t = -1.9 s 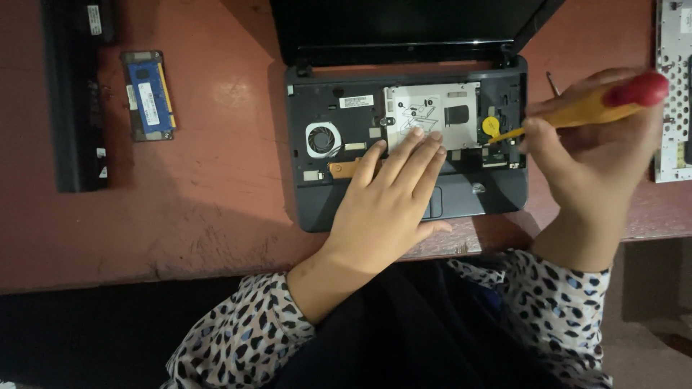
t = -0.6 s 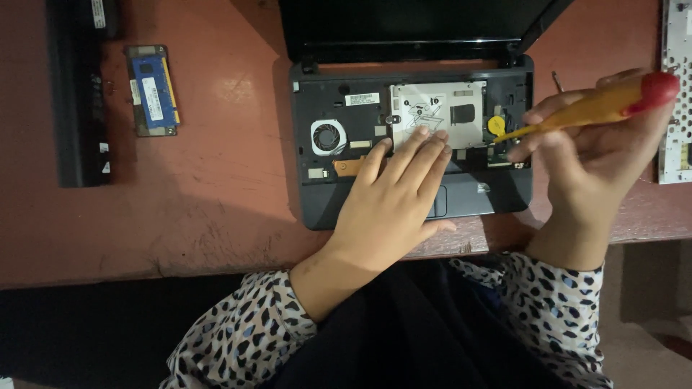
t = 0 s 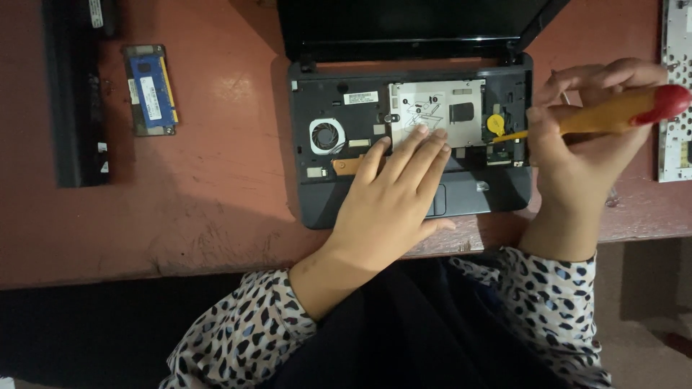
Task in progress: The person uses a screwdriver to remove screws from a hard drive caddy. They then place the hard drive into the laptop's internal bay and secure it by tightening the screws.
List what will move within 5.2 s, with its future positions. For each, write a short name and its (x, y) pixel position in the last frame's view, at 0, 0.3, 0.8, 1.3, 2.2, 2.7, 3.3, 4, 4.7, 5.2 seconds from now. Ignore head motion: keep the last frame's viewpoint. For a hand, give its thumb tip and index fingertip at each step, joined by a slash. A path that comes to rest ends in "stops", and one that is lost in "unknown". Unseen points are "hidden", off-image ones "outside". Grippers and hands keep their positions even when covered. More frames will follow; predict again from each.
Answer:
yellow screwdriver with red cap: (603, 116) (598, 115) (577, 106) (586, 97) (605, 116) (599, 118) (603, 116) (591, 113) (592, 116) (598, 124)
right hand: (541, 97)/(600, 80) (551, 122)/(592, 93) (520, 108)/(580, 77) (557, 113)/(568, 84) (564, 127)/(570, 89) (533, 110)/(580, 86) (545, 113)/(599, 75) (539, 122)/(590, 82) (538, 121)/(580, 93) (539, 104)/(590, 100)

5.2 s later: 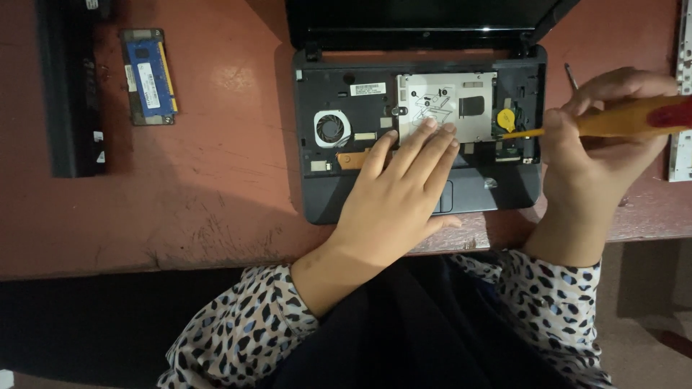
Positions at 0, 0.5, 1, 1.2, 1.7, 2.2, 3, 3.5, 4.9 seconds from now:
yellow screwdriver with red cap: (616, 121) (612, 109) (618, 126) (615, 116) (614, 118) (614, 116) (612, 112) (529, 20) (469, 85)
left hand: (453, 219)/(452, 143) (454, 221)/(452, 143) (452, 219)/(452, 142) (453, 219)/(452, 143) (453, 217)/(453, 142) (456, 220)/(453, 142) (454, 221)/(451, 146) (451, 233)/(397, 113) (429, 200)/(374, 118)
right hand: (555, 99)/(610, 95) (562, 115)/(615, 87) (556, 101)/(613, 91) (560, 112)/(615, 83) (551, 101)/(593, 91) (567, 124)/(571, 104) (535, 124)/(533, 124) (463, 54)/(488, 33) (436, 98)/(432, 94)

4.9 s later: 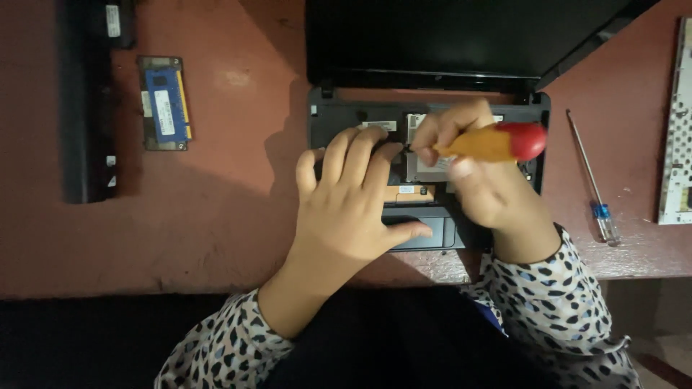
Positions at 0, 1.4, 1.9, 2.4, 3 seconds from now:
yellow screwdriver with red cap: (483, 145) (492, 106) (481, 151) (488, 111) (486, 109)
left hand: (433, 236)/(385, 155) (350, 245)/(299, 104) stops
right hand: (452, 156)/(446, 146) (447, 127)/(468, 94) (418, 131)/(468, 129) (462, 132)/(472, 101) (429, 121)/(463, 99)

